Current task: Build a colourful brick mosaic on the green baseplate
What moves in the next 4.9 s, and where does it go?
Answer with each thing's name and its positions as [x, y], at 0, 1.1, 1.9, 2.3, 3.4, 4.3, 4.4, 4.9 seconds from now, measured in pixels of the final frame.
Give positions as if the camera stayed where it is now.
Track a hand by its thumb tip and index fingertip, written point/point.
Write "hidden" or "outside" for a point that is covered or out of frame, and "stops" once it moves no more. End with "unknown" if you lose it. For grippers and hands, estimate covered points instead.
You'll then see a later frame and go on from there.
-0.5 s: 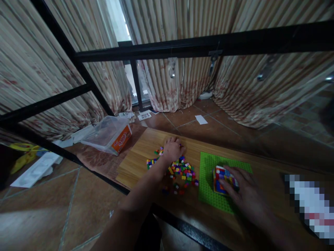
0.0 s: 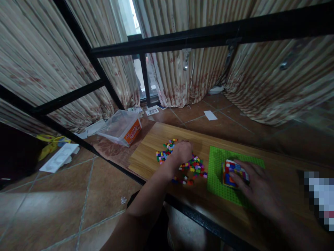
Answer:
small red brick: hidden hidden [237, 172] [250, 170] [248, 170] [251, 169] [253, 169] [250, 167]
left hand: [188, 152]/[190, 153] [161, 146]/[163, 145] [233, 173]/[236, 171] [230, 172]/[235, 171] [219, 168]/[224, 168] [220, 171]/[227, 169] stops
right hand: [233, 175]/[233, 163] [232, 174]/[233, 162] [242, 175]/[231, 171] [258, 173]/[248, 169] [250, 170]/[247, 172] [253, 170]/[251, 171] [252, 170]/[250, 170] [249, 168]/[246, 162]

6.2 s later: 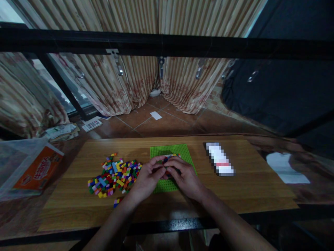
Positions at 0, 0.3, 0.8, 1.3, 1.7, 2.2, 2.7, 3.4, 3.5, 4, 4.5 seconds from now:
small dark blue brick: [165, 161] [189, 157] [180, 157] stops
left hand: [168, 169]/[168, 159] [159, 163]/[159, 158] [161, 168]/[163, 162] [162, 169]/[166, 165] stops
right hand: [169, 168]/[163, 168] [189, 157]/[186, 156] [182, 160]/[179, 160] [181, 160]/[179, 158] [181, 158]/[180, 157] [179, 159]/[181, 154] [179, 157]/[181, 153] [177, 158]/[179, 154] stops

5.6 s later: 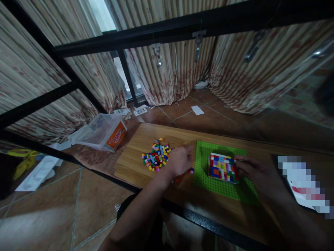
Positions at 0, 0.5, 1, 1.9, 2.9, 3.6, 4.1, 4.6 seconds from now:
handful of small purple, pink and green bricks: hidden hidden hidden [222, 168] [209, 160] [208, 161] stops
left hand: [190, 156]/[196, 152] [175, 154]/[178, 152] [174, 153]/[178, 151] [230, 170]/[225, 169] [215, 157]/[208, 159] [214, 157]/[208, 158] [215, 158]/[208, 159] [215, 159]/[209, 160]
right hand: [236, 162]/[234, 158] [238, 162]/[236, 158] [236, 161]/[234, 158] [228, 168]/[226, 169] [243, 164]/[244, 162] [233, 166]/[237, 169] [245, 159]/[242, 164] [235, 159]/[234, 167]

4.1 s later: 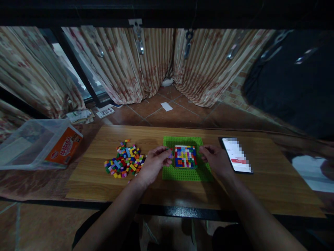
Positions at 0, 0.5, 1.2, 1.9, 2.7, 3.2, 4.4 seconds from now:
handful of small purple, pink and green bricks: [171, 156] [171, 157] [176, 160] [178, 163] [177, 164] [177, 165] [173, 160]
left hand: [175, 151]/[171, 153] [175, 152]/[172, 154] [179, 156]/[178, 158] [183, 159]/[180, 164] [182, 160]/[180, 163] [181, 159]/[179, 163] [178, 154]/[175, 158]
right hand: [200, 147]/[199, 151] [193, 148]/[194, 155] [197, 146]/[197, 152] [181, 160]/[182, 162] [180, 163]/[181, 166] [181, 164]/[181, 164] [192, 153]/[190, 152]

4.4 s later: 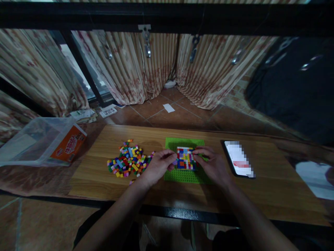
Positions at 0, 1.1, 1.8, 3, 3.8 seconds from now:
handful of small purple, pink and green bricks: [175, 162] [176, 162] [181, 166] [176, 163] [176, 163]
small green brick: hidden hidden [183, 164] [194, 153] [192, 153]
left hand: [180, 155]/[177, 160] [180, 156]/[178, 161] [185, 162]/[183, 165] [182, 158]/[178, 161] [182, 158]/[178, 161]
right hand: [194, 155]/[192, 154] [195, 154]/[195, 150] [186, 162]/[179, 156] [195, 156]/[193, 157] [193, 154]/[193, 154]

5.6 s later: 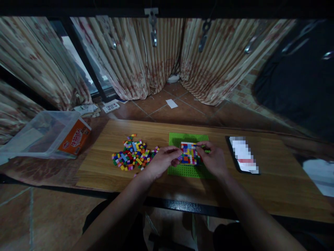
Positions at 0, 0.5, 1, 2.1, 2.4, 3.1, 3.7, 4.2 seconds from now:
small yellow brick: hidden hidden [187, 155] [192, 148] [193, 148] [193, 148] hidden hidden
right hand: [197, 146]/[196, 147] [187, 156]/[188, 158] [187, 158]/[186, 161] [194, 149]/[193, 150] [196, 148]/[194, 149] [194, 148]/[194, 148] [192, 152]/[188, 150] [186, 158]/[182, 155]

